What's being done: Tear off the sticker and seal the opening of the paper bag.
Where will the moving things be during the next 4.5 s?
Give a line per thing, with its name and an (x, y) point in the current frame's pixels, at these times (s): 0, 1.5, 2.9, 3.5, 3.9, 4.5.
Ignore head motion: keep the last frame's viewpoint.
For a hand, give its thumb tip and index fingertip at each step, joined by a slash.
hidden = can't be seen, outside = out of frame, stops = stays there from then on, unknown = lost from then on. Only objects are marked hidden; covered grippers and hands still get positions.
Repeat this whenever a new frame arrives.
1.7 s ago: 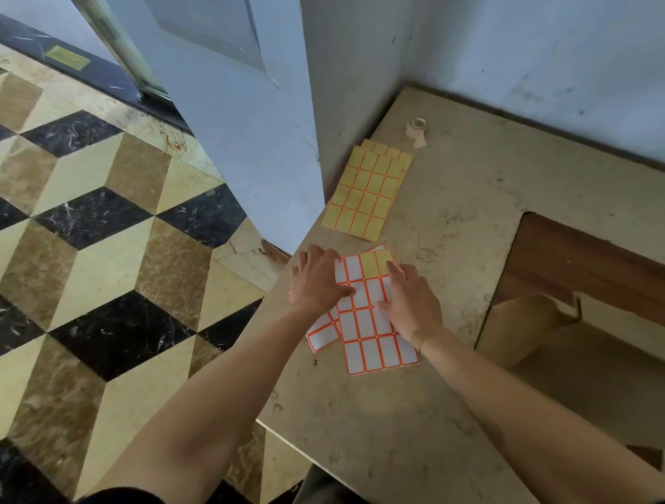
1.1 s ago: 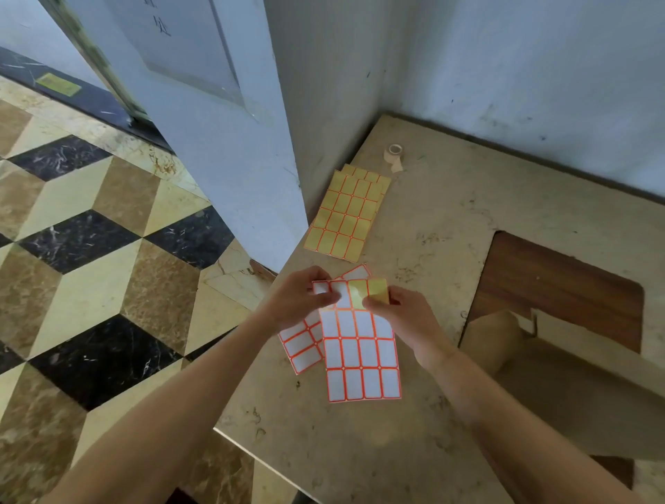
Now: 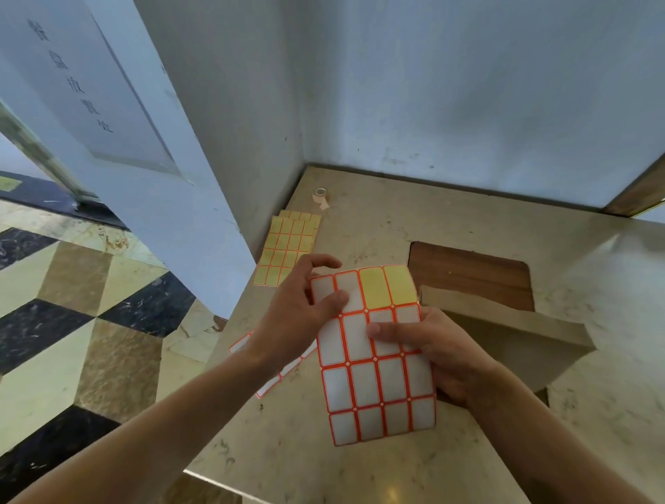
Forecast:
red-bordered label sheet with yellow gaps: (373, 353) (382, 340) (330, 365) (332, 364) (338, 371) (338, 371)
small white sticker: (350, 290) (354, 312) (281, 293) (294, 289) (410, 262) (496, 281)
brown paper bag: (509, 343) (509, 343) (509, 343) (509, 343) (483, 350) (430, 355)
left hand: (349, 290)/(341, 266) (366, 312)/(368, 310) (272, 286)/(270, 286) (287, 284)/(286, 282) (400, 255)/(401, 252) (488, 274)/(489, 271)
right hand: (370, 328)/(367, 316) (376, 322)/(378, 308) (318, 341)/(320, 334) (332, 336)/(346, 299) (447, 337)/(441, 322) (522, 337)/(511, 328)

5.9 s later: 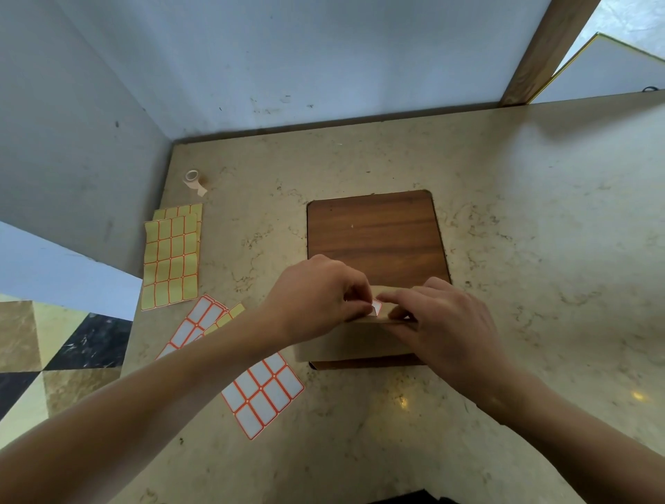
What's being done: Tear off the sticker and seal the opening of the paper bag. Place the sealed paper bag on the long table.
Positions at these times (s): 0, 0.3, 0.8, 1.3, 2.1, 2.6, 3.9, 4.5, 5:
small white sticker: (376, 307) (373, 311) (372, 313) (370, 324) (374, 315) (364, 299) hidden hidden hidden
brown paper bag: (364, 335) (360, 336) (361, 338) (367, 336) (369, 328) (367, 324) outside hidden hidden
left hand: (375, 302)/(377, 299) (372, 311)/(373, 312) (373, 333)/(373, 323) (353, 338)/(371, 319) (334, 329)/(332, 317) (285, 309)/(289, 299) outside unknown
right hand: (386, 325)/(380, 303) (382, 329)/(371, 315) (382, 334)/(373, 323) (377, 319)/(353, 300) (396, 335)/(391, 326) (444, 312)/(439, 301) outside unknown

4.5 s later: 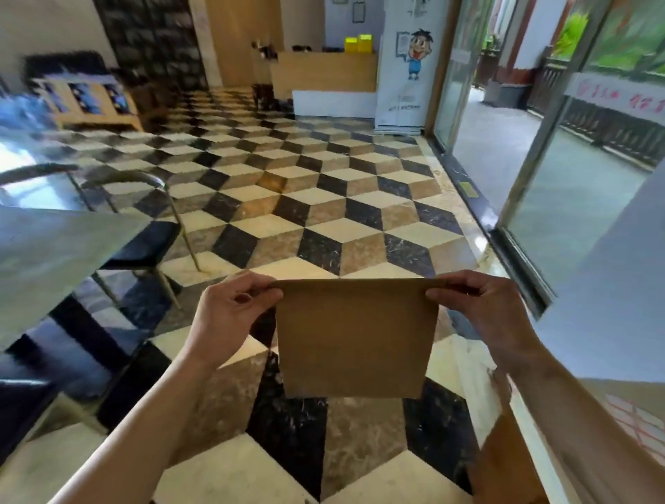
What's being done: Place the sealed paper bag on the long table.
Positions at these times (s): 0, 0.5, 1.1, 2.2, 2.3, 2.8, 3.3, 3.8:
brown paper bag: (355, 337) (138, 307) (89, 255) (15, 222) (11, 220) (6, 213) outside outside
left hand: (270, 294)/(275, 285) (48, 297)/(47, 287) (3, 265)/outside outside outside outside outside outside
right hand: (417, 289)/(419, 278) (193, 248)/(185, 240) (120, 209)/(113, 203) (39, 192)/(33, 188) (36, 192)/(29, 188) (25, 191)/(18, 188) (16, 202)/(10, 199) (17, 204)/(11, 201)

